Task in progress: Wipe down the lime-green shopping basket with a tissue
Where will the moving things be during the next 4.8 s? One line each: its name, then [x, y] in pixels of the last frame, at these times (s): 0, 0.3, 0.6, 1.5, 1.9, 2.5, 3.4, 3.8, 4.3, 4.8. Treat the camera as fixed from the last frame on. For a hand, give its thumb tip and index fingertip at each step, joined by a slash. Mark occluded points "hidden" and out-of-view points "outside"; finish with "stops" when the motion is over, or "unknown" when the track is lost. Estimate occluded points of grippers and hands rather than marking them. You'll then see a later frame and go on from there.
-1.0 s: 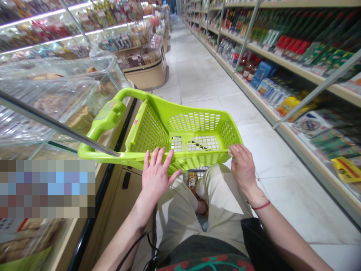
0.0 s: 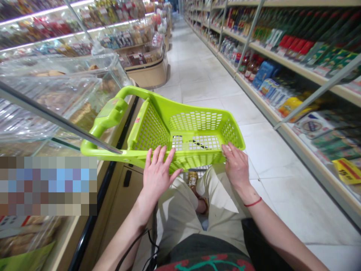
small white tissue: [225, 154] [215, 154] [209, 154] [210, 153] [183, 150] [178, 149] [154, 155] [162, 155] [146, 157] [152, 152]
left hand: [180, 168]/[174, 149] [181, 168]/[174, 148] [180, 168]/[174, 148] [177, 168]/[168, 147] [172, 167]/[161, 146] [168, 164]/[161, 147] [159, 164]/[146, 145] [155, 162]/[142, 144] [148, 163]/[137, 143] [150, 162]/[141, 144]
right hand: [230, 158]/[221, 147] [221, 157]/[212, 145] [216, 157]/[206, 147] [214, 156]/[205, 147] [188, 157]/[179, 147] [179, 155]/[173, 146] [159, 156]/[153, 147] [164, 158]/[159, 148] [151, 157]/[144, 149] [156, 159]/[147, 150]

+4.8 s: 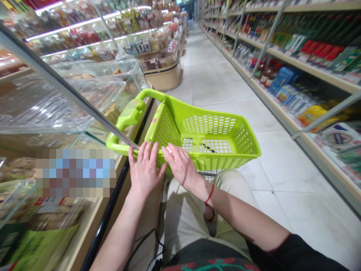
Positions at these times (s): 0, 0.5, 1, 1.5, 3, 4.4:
small white tissue: [168, 151] [182, 153] [192, 155] [188, 154] [208, 155] [221, 155]
left hand: [164, 161]/[158, 143] [166, 161]/[157, 143] [166, 160]/[158, 143] [174, 162]/[171, 145] [175, 161]/[172, 147] [174, 161]/[172, 148]
right hand: [171, 158]/[163, 149] [184, 159]/[178, 149] [194, 160]/[188, 150] [193, 160]/[185, 150] [214, 162]/[205, 148] [230, 165]/[217, 151]

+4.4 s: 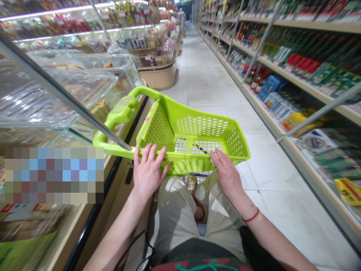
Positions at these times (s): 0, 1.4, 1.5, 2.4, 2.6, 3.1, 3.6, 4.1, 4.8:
small white tissue: [213, 157] [226, 158] [224, 158] [231, 156] [239, 159] [234, 155] [235, 156] [238, 156] [226, 157]
right hand: [222, 166]/[209, 152] [236, 169]/[224, 151] [233, 168]/[221, 151] [236, 169]/[224, 151] [244, 167]/[233, 151] [238, 167]/[226, 151] [238, 168]/[229, 150] [240, 166]/[230, 151] [230, 166]/[219, 151]

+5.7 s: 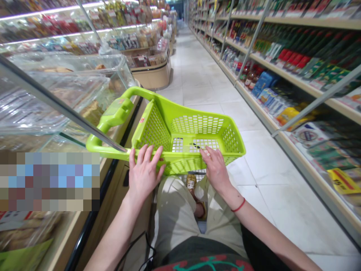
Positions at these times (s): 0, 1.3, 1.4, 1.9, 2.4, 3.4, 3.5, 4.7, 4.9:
small white tissue: [205, 153] [186, 151] [187, 153] [165, 151] [161, 152] [161, 151] [164, 152] [176, 154] [174, 153]
left hand: [162, 163]/[161, 148] [162, 163]/[159, 145] [162, 163]/[158, 145] [158, 163]/[156, 146] [156, 163]/[150, 144] [156, 162]/[149, 145] [156, 162]/[149, 145] [168, 164]/[161, 145] [173, 166]/[169, 147]
right hand: [211, 162]/[200, 151] [188, 160]/[179, 149] [193, 161]/[183, 149] [167, 159]/[160, 149] [164, 158]/[157, 147] [164, 159]/[157, 148] [168, 159]/[161, 149] [182, 160]/[172, 147] [181, 159]/[171, 147]

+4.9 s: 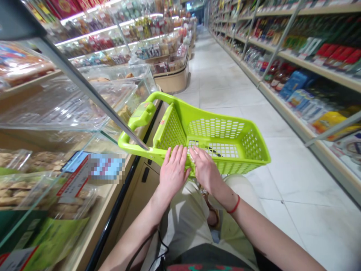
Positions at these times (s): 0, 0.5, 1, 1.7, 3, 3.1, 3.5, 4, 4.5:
small white tissue: [192, 155] [201, 156] [202, 157] [195, 156] [206, 155] [204, 155] [217, 158] [211, 158] [208, 156]
right hand: [198, 161]/[189, 149] [204, 163]/[196, 149] [208, 163]/[199, 151] [202, 163]/[192, 150] [210, 162]/[203, 150] [208, 162]/[200, 150] [222, 163]/[214, 151] [217, 163]/[208, 151] [214, 164]/[205, 150]

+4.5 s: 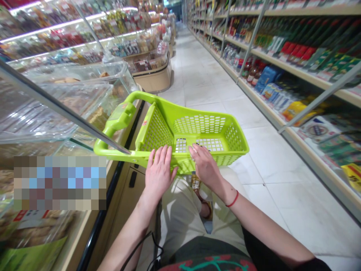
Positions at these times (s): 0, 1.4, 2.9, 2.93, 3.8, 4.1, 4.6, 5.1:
small white tissue: [192, 153] [202, 150] [213, 149] [213, 149] [222, 151] [229, 152] [233, 153] [242, 154]
right hand: [199, 159]/[189, 148] [211, 161]/[200, 147] [220, 159]/[209, 145] [220, 159]/[208, 146] [228, 161]/[217, 145] [237, 160]/[226, 144] [237, 160]/[230, 142] [245, 158]/[238, 143]

